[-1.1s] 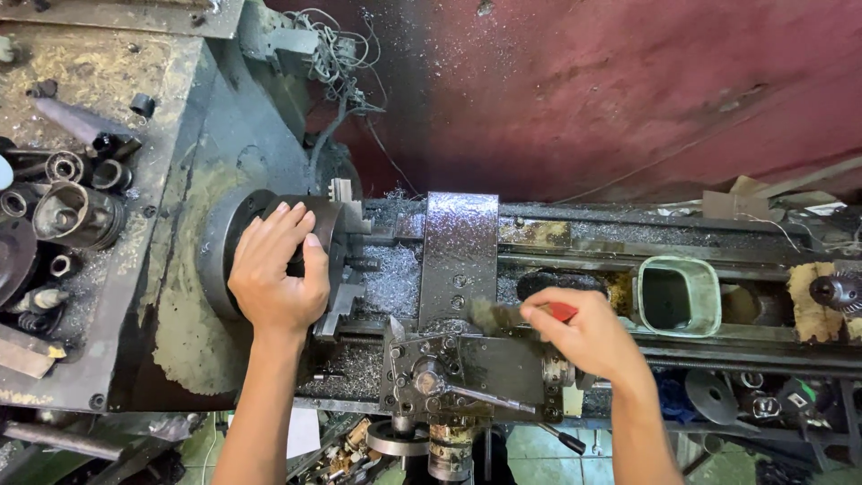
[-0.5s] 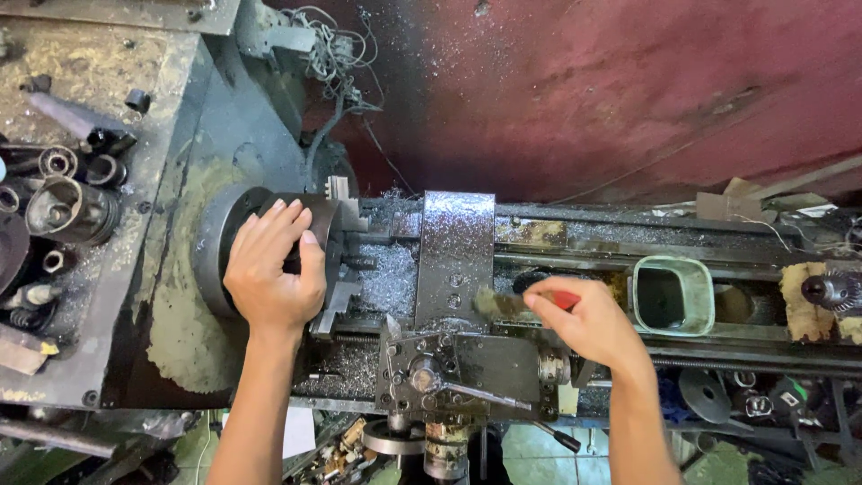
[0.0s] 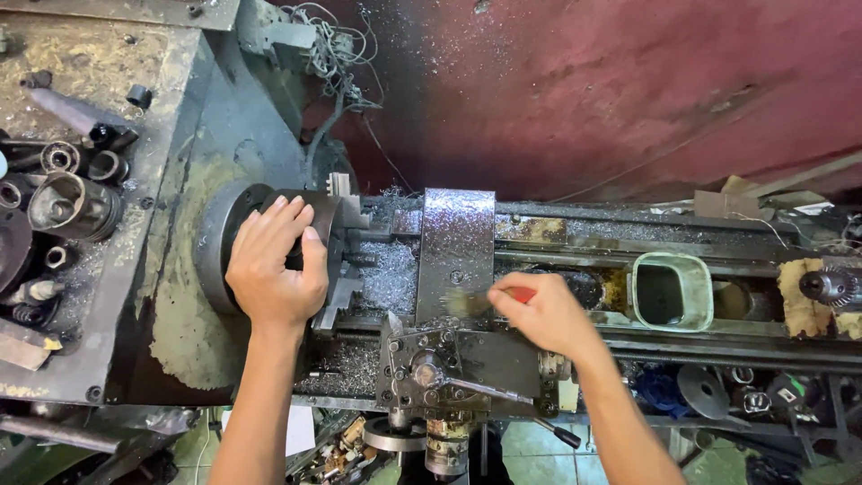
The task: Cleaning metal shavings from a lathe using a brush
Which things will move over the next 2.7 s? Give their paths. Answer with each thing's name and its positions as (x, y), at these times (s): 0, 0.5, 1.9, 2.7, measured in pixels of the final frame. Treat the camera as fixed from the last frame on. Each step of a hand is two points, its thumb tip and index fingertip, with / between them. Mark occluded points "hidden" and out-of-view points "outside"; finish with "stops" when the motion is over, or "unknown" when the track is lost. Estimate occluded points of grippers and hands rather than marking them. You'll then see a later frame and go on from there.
red-handled paint brush: (490, 299) (506, 304) (489, 307) (506, 312)
right hand: (495, 294)/(486, 293) (511, 303)/(504, 300) (479, 312)/(470, 311) (513, 310)/(501, 307)

